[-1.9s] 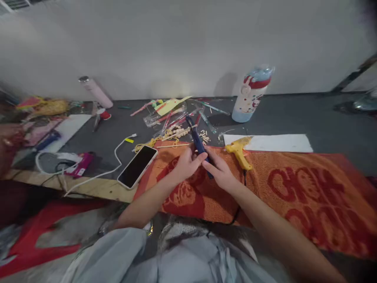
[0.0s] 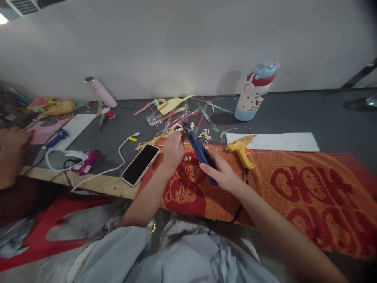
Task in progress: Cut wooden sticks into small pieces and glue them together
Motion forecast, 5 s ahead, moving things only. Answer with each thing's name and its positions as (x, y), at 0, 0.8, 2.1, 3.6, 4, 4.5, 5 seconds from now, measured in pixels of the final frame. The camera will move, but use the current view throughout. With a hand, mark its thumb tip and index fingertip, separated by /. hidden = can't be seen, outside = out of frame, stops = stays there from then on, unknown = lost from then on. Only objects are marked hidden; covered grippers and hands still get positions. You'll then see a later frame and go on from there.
blue-handled cutting pliers: (199, 149) (199, 149) (198, 147) (202, 141) (198, 146) stops
left hand: (180, 139)/(185, 138) (180, 139)/(186, 141) (181, 138)/(185, 143) (207, 146)/(205, 147) (181, 137)/(183, 131) (183, 138)/(185, 136) (180, 138)/(185, 141)
right hand: (201, 164)/(198, 155) (202, 164)/(201, 148) (202, 160)/(198, 155) (206, 155)/(199, 149) (201, 161)/(199, 152) (200, 162)/(198, 157) (201, 164)/(201, 150)

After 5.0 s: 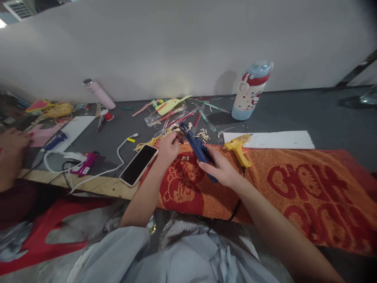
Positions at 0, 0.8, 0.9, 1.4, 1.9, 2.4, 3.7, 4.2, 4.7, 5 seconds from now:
blue-handled cutting pliers: (196, 147) (197, 147) (197, 148) (197, 146) (199, 140) (196, 139) (196, 149) stops
left hand: (178, 139)/(183, 141) (178, 140)/(184, 142) (178, 140)/(184, 143) (182, 138)/(184, 141) (205, 149)/(204, 143) (205, 151)/(205, 142) (179, 136)/(181, 139) (180, 136)/(181, 137) (180, 136)/(182, 138) (180, 138)/(183, 135)
right hand: (198, 163)/(198, 149) (200, 161)/(198, 156) (200, 161)/(198, 157) (200, 158)/(197, 156) (202, 156)/(197, 146) (200, 158)/(196, 150) (197, 164)/(194, 152) stops

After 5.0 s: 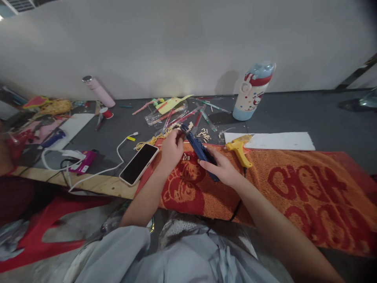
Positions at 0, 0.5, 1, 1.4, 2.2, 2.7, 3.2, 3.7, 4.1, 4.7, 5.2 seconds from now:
blue-handled cutting pliers: (198, 149) (198, 149) (203, 145) (206, 143) (205, 144) (204, 144) (203, 145) (199, 150) (197, 149) stops
short wooden stick: (179, 130) (180, 134) (174, 136) (181, 137) (182, 139) (180, 139) (174, 134) (177, 130) (177, 130) (177, 130) (179, 133)
left hand: (182, 137)/(184, 134) (187, 134)/(185, 139) (181, 131)/(182, 137) (185, 135)/(178, 146) (186, 137)/(177, 148) (184, 136)/(177, 148) (177, 133)/(177, 135) (178, 136)/(178, 134) (181, 137)/(181, 137) (180, 139)/(182, 138) (178, 139)/(180, 142)
right hand: (199, 161)/(198, 153) (199, 163)/(200, 153) (202, 157)/(204, 149) (204, 154)/(204, 148) (203, 155)/(204, 150) (203, 155)/(203, 150) (202, 157)/(201, 149) (199, 163)/(197, 154) (201, 163)/(197, 153) (201, 160)/(198, 153) (202, 159)/(199, 155)

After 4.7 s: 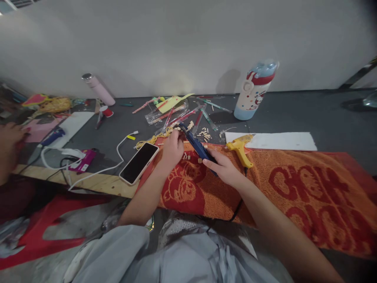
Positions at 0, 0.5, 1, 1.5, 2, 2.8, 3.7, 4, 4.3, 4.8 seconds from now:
blue-handled cutting pliers: (197, 147) (197, 146) (197, 147) (195, 151) (201, 143) (208, 139) stops
short wooden stick: (178, 129) (179, 132) (181, 135) (179, 139) (178, 144) hidden hidden hidden hidden hidden
left hand: (180, 138)/(183, 137) (178, 139)/(180, 141) (179, 136)/(183, 133) (180, 142)/(184, 141) (178, 145)/(180, 145) (187, 161)/(190, 156) (188, 158)/(187, 158) (189, 159)/(188, 158) (189, 159)/(188, 156) (182, 152)/(188, 151)
right hand: (202, 160)/(198, 153) (203, 158)/(200, 155) (203, 162)/(204, 150) (202, 165)/(203, 153) (205, 159)/(207, 153) (208, 152)/(209, 150) (207, 154)/(210, 152) stops

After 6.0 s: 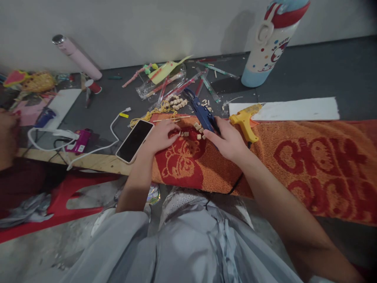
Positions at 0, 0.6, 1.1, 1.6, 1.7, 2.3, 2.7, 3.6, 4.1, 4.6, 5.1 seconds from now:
blue-handled cutting pliers: (203, 114) (202, 114) (202, 115) (202, 115) (202, 115) (207, 112) (211, 108) (211, 109) (210, 110) stops
short wooden stick: hidden hidden hidden hidden hidden hidden hidden (188, 147) (189, 147) (179, 137) (177, 137)
left hand: (178, 135)/(180, 133) (181, 136)/(181, 135) (182, 136)/(183, 135) (182, 136)/(184, 133) (179, 133)/(181, 128) (168, 125)/(169, 125) (169, 123)/(169, 124) (185, 155)/(184, 158) (187, 154)/(186, 156) (177, 145)/(176, 147) (175, 144)/(175, 145)
right hand: (202, 130)/(209, 130) (202, 131)/(208, 131) (203, 131)/(209, 131) (202, 131)/(209, 131) (203, 130)/(209, 131) (208, 124)/(207, 127) (211, 120)/(214, 128) (210, 120)/(214, 129) (209, 122)/(212, 128) stops

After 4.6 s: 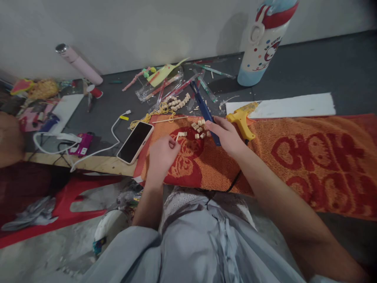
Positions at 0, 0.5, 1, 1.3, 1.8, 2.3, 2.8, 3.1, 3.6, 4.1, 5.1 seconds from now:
blue-handled cutting pliers: (204, 110) (204, 110) (204, 111) (204, 111) (204, 111) (203, 112) (204, 111) (204, 111) (202, 113) (195, 120) (192, 124)
short wooden stick: (177, 137) (175, 137) (177, 136) (177, 136) (177, 138) (178, 136) (178, 136) (174, 132) (168, 102) (171, 105) (171, 106)
left hand: (175, 145)/(175, 147) (174, 144)/(174, 145) (176, 143)/(176, 145) (176, 143)/(177, 145) (179, 138)/(177, 139) (178, 138)/(176, 137) (179, 137)/(177, 137) (174, 135)/(174, 137) (172, 106)/(170, 106) (173, 107)/(171, 108) (175, 110)/(173, 110)
right hand: (204, 121)/(207, 127) (203, 122)/(206, 127) (204, 122)/(206, 127) (204, 122)/(206, 127) (204, 122)/(205, 126) (204, 122)/(204, 125) (204, 121)/(206, 126) (204, 122)/(205, 126) (202, 124)/(203, 125) (194, 135)/(198, 124) (192, 139)/(198, 131)

